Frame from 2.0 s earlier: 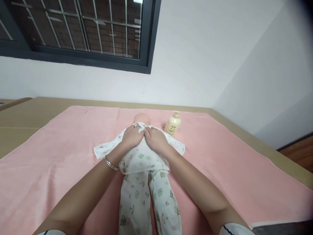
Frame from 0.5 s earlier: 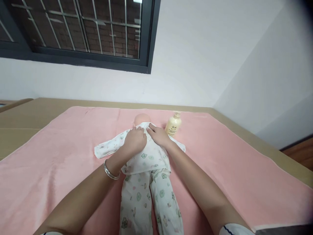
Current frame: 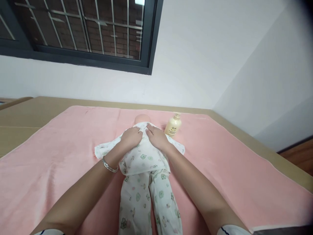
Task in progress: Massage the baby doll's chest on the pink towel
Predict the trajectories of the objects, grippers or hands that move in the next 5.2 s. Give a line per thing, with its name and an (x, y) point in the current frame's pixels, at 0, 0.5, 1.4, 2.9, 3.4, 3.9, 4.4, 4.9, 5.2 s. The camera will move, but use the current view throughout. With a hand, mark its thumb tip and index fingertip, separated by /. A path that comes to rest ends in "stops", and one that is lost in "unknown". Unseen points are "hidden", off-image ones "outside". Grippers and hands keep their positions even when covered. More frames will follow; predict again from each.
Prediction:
left hand: (139, 131)/(141, 133) (143, 130)/(141, 130) (143, 129)/(141, 128) (138, 134)/(137, 138) (146, 134)/(147, 132) (168, 106)/(170, 111) (162, 114)/(165, 116) (141, 118)/(148, 119) (130, 115)/(140, 105)
right hand: (147, 129)/(145, 125) (146, 128)/(145, 126) (147, 129)/(146, 128) (145, 133)/(144, 125) (148, 136)/(146, 133) (182, 118)/(182, 109) (177, 120)/(176, 112) (158, 121)/(160, 115) (124, 182)/(136, 128)

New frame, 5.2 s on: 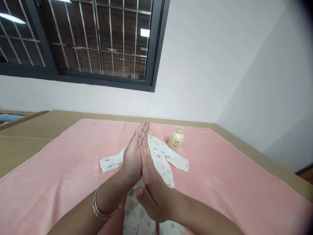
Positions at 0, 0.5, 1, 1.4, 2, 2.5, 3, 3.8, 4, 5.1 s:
baby doll in white patterned pajamas: (153, 171) (153, 171) (149, 172) (148, 172) (147, 174) (148, 173) (148, 173) (148, 173) (149, 172) (149, 170)
left hand: (136, 130)/(144, 122) (145, 142)/(153, 133) (144, 145)/(144, 142) (144, 143)/(143, 140) (138, 140)/(144, 142) (141, 143)/(144, 142) (145, 144)/(145, 140) (145, 144)/(144, 139) stops
right hand: (131, 188)/(142, 142) (148, 165)/(148, 137) (147, 144)/(148, 138) (147, 143)/(149, 143) (143, 150)/(140, 141) (145, 149)/(141, 142) (148, 142)/(148, 141) (149, 142)/(149, 139) stops

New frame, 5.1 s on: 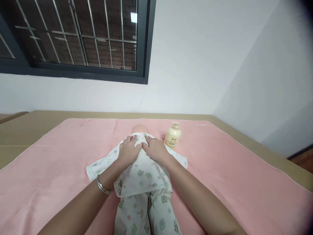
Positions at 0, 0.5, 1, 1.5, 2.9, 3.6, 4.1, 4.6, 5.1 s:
right hand: (143, 142)/(144, 138) (142, 142)/(144, 137) (142, 141)/(144, 135) (141, 141)/(143, 142) (141, 142)/(141, 139) (141, 142)/(143, 146) (140, 143)/(140, 141) (142, 143)/(142, 140) (141, 143)/(142, 138)

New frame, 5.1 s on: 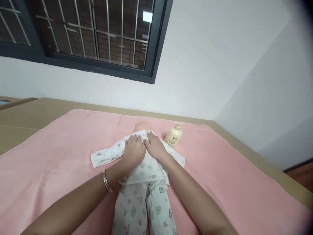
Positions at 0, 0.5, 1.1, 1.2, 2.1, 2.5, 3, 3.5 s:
left hand: (141, 143)/(140, 136) (141, 143)/(140, 137) (140, 140)/(140, 137) (140, 140)/(140, 137) (140, 139)/(140, 136) (139, 140)/(142, 140) (135, 138)/(139, 134) (134, 138)/(139, 136)
right hand: (145, 138)/(145, 134) (145, 140)/(145, 134) (144, 142)/(145, 137) (144, 142)/(145, 137) (144, 145)/(144, 137) (143, 148)/(143, 139) (142, 142)/(140, 132) (142, 143)/(140, 134)

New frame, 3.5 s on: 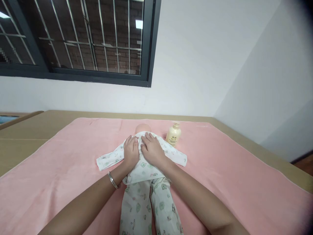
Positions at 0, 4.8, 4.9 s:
left hand: (135, 140)/(140, 138) (149, 133)/(150, 131) (154, 125)/(159, 125)

